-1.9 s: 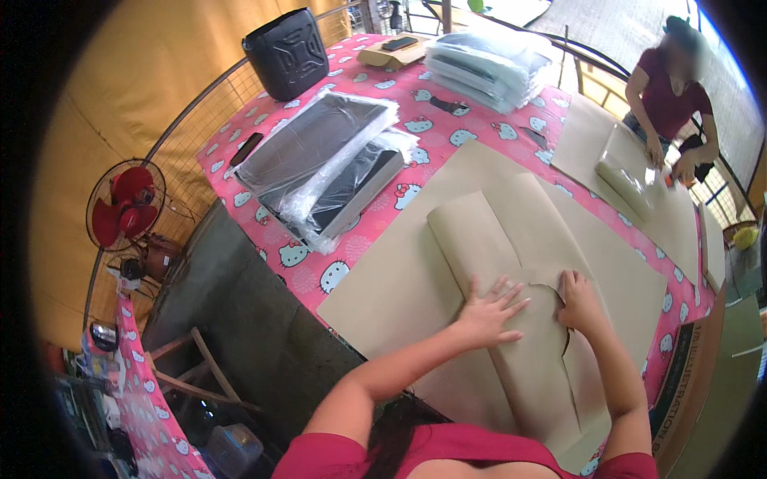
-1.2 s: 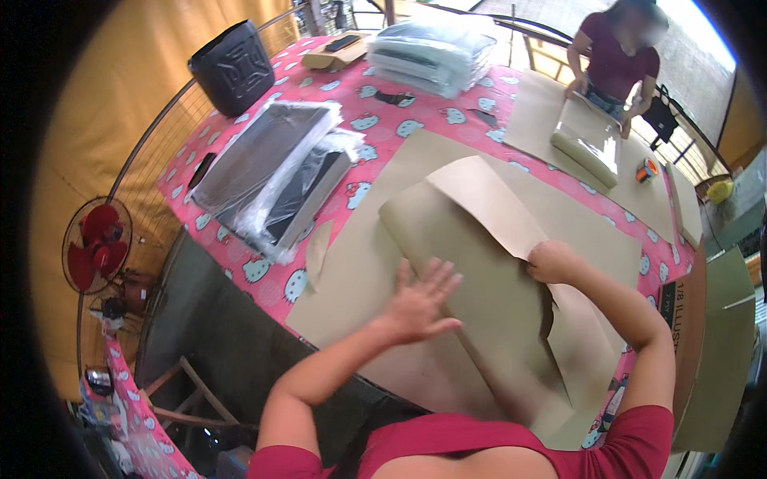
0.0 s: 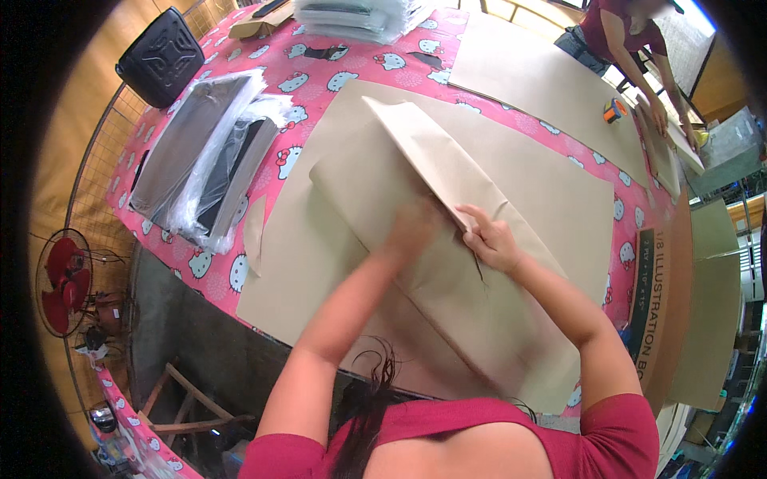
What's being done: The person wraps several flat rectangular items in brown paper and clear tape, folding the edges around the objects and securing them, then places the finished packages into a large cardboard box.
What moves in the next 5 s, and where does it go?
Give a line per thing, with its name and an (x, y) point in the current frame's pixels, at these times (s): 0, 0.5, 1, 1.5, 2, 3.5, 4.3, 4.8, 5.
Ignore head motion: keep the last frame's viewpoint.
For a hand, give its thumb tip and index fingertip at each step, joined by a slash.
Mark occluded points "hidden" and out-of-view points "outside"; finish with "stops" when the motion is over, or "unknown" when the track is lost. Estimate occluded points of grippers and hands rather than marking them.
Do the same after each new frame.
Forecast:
brown paper-wrapped package: (441, 245) (453, 248) (440, 243) (463, 256) (458, 252) (445, 251) (464, 255) stops
blue tape dispenser with clear tape: hidden (613, 356) (613, 356) (613, 356) (621, 341) (605, 415) (394, 212) (605, 227) (596, 232)
left hand: (434, 212)/(427, 197) (416, 205)/(407, 176) (413, 210)/(406, 185) (404, 200)/(398, 178) (406, 191)/(405, 172) (412, 191)/(413, 174) (484, 392)/(500, 350) (421, 301)/(398, 279) (409, 295)/(384, 278)
right hand: (465, 234)/(460, 223) (455, 266)/(451, 252) (497, 198)/(502, 197) (591, 312)/(597, 313) (610, 353)/(633, 323) (611, 402)/(619, 386) (399, 243)/(412, 204) (584, 246)/(595, 219) (556, 233)/(572, 210)

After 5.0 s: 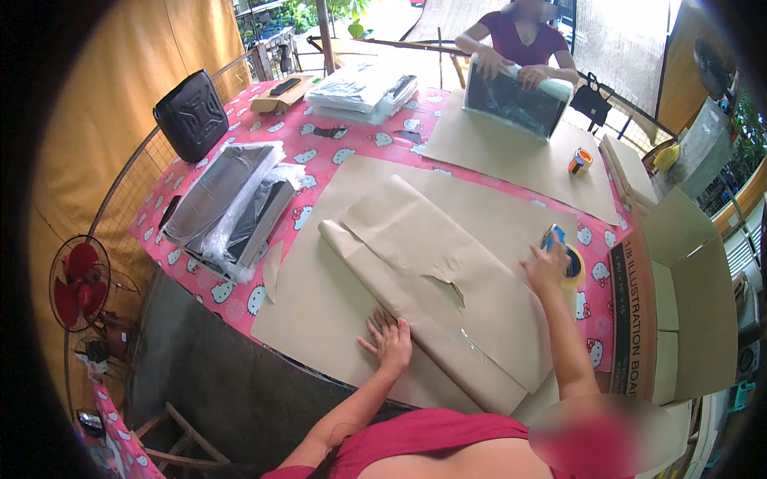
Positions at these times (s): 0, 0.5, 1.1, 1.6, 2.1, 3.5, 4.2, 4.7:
brown paper-wrapped package: (441, 287) (439, 278) (430, 262) (420, 263) (425, 265) (405, 256) (392, 256) (402, 249)
left hand: (402, 320)/(382, 311) (393, 244)/(389, 243) (440, 286)/(437, 256) (373, 267)/(363, 254) (369, 266)/(364, 272) (411, 303)/(412, 269) (409, 309)/(419, 284) (371, 329)/(384, 300)
right hand: (527, 262)/(537, 239) (485, 255)/(489, 267) (476, 279)/(480, 284) (474, 264)/(482, 275) (483, 293)/(488, 301) (460, 347)/(481, 325) (390, 372)/(387, 349) (464, 384)/(465, 375)

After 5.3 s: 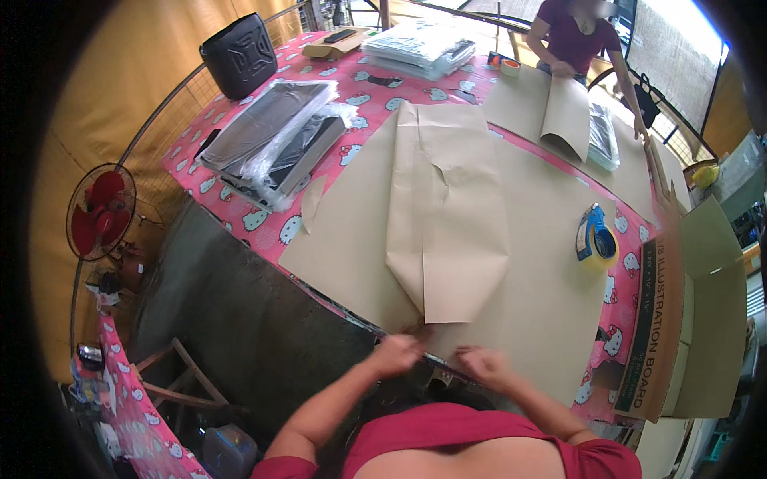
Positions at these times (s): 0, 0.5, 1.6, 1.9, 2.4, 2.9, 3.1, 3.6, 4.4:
brown paper-wrapped package: (446, 204) (452, 200) (443, 189) (446, 187) (448, 185) (431, 194) (420, 200) (425, 202) (418, 207)
blue tape dispenser with clear tape: (596, 239) (596, 239) (596, 239) (596, 239) (596, 239) (596, 239) (596, 239) (596, 239) (558, 221)
left hand: (422, 338)/(417, 330) (404, 251)/(404, 262) (430, 275)/(440, 241) (424, 275)/(439, 241) (427, 271)/(439, 239) (379, 269)/(390, 262) (376, 281)/(382, 275) (390, 275)/(355, 243) (386, 267)/(340, 247)
right hand: (465, 362)/(462, 355) (492, 265)/(485, 266) (464, 278)/(469, 232) (482, 277)/(491, 236) (476, 281)/(472, 263) (465, 288)/(460, 279) (444, 302)/(450, 293) (389, 246)/(410, 223) (559, 219)/(558, 203)

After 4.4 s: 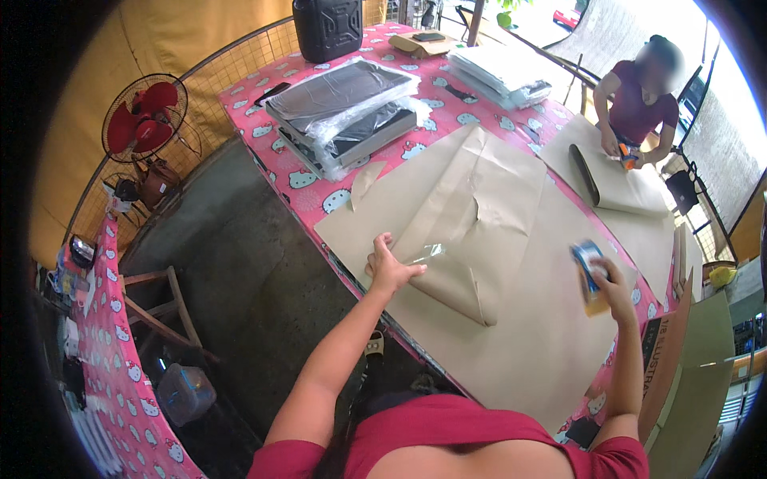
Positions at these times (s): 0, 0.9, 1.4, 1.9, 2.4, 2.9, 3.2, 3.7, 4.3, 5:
brown paper-wrapped package: (471, 222) (470, 224) (483, 223) (480, 229) (560, 99) (561, 117) (560, 137) (536, 207) (472, 235) (486, 247)
blue tape dispenser with clear tape: (591, 275) (531, 279) (620, 329) (600, 335) stops
left hand: (422, 266)/(385, 233) (458, 265)/(464, 220) (486, 283)/(493, 254) (456, 172)/(446, 170) (446, 48)/(462, 57) outside (466, 37)/(485, 46) (509, 144)/(491, 146) (421, 257)/(400, 223) (487, 282)/(498, 254)
right hand: (591, 275)/(593, 261) (503, 276)/(506, 264) (609, 334)/(628, 319) (546, 260)/(558, 266) (594, 166)/(624, 169) (658, 111)/(664, 123) (638, 178)/(653, 174) (450, 274)/(472, 257) (517, 210)/(524, 216) (511, 347)/(532, 325)

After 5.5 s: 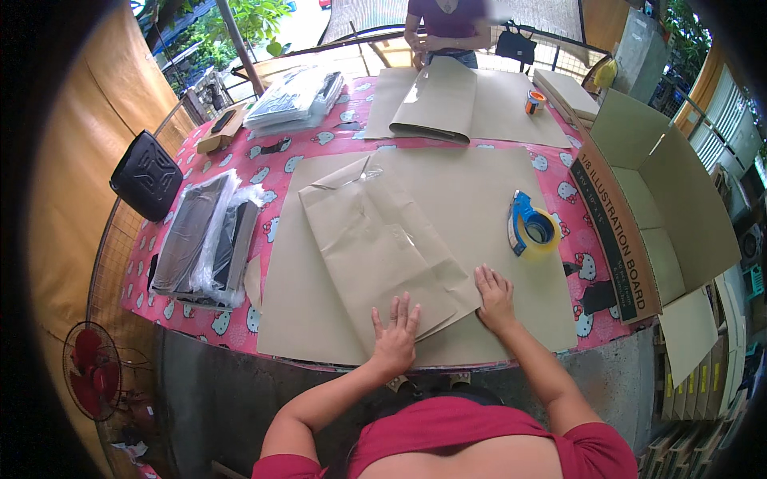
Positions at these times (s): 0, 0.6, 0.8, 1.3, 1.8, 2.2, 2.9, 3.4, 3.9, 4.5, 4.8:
brown paper-wrapped package: (383, 249) (368, 250) (373, 253) (378, 244) (376, 248) (373, 250) (377, 237) (366, 235) stops
left hand: (410, 337)/(415, 301) (409, 337)/(420, 318) (370, 307)/(376, 282) (362, 304)/(331, 273) (435, 356)/(418, 336) (356, 300)/(362, 300) (390, 287)/(376, 265) (380, 305)/(375, 265) (386, 303)/(379, 265) (390, 295)/(377, 260) (389, 296)/(377, 261)
right hand: (482, 297)/(480, 269) (382, 370)/(372, 354) (375, 351)/(377, 342) (478, 265)/(482, 243) (459, 377)/(447, 361) (371, 290)/(359, 250) (414, 288)/(397, 256) (429, 282)/(407, 244) (429, 304)/(431, 265) (429, 293)/(428, 266) (434, 289)/(435, 275)

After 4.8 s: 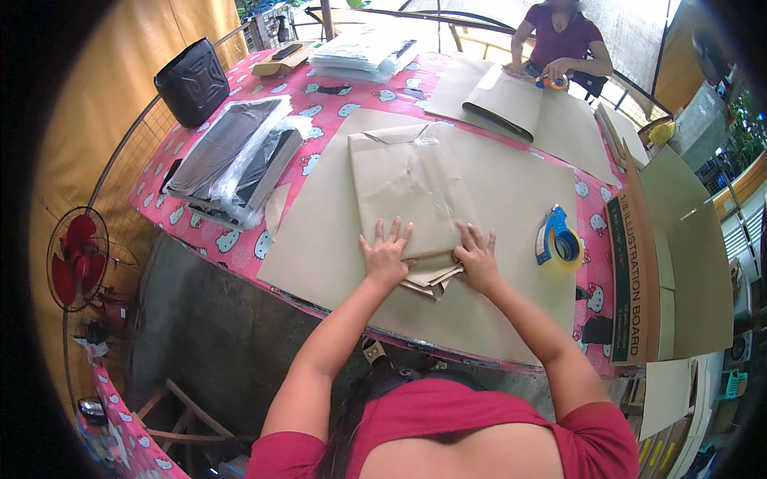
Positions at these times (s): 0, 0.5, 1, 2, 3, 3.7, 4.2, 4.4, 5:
brown paper-wrapped package: (410, 195) (414, 193) (396, 197) (393, 206) (393, 209) (396, 205) (403, 201) (409, 200) (624, 97)
blue tape dispenser with clear tape: (558, 239) (558, 239) (558, 239) (556, 239) (452, 226) (518, 233) (549, 238) stops
left hand: (410, 263)/(410, 225) (405, 281)/(407, 250) (366, 268)/(370, 263) (373, 259)/(328, 237) (376, 256)/(315, 245) (380, 243)/(365, 224) (357, 249)/(340, 253) (307, 224)/(305, 209) (417, 39)/(385, 7)
right hand: (455, 271)/(461, 257) (456, 262)/(453, 250) (420, 272)/(425, 261) (527, 244)/(550, 221) (456, 226)/(433, 212) (531, 220)/(539, 198) (435, 265)/(453, 258) (465, 247)/(501, 211) (741, 243)/(731, 207)

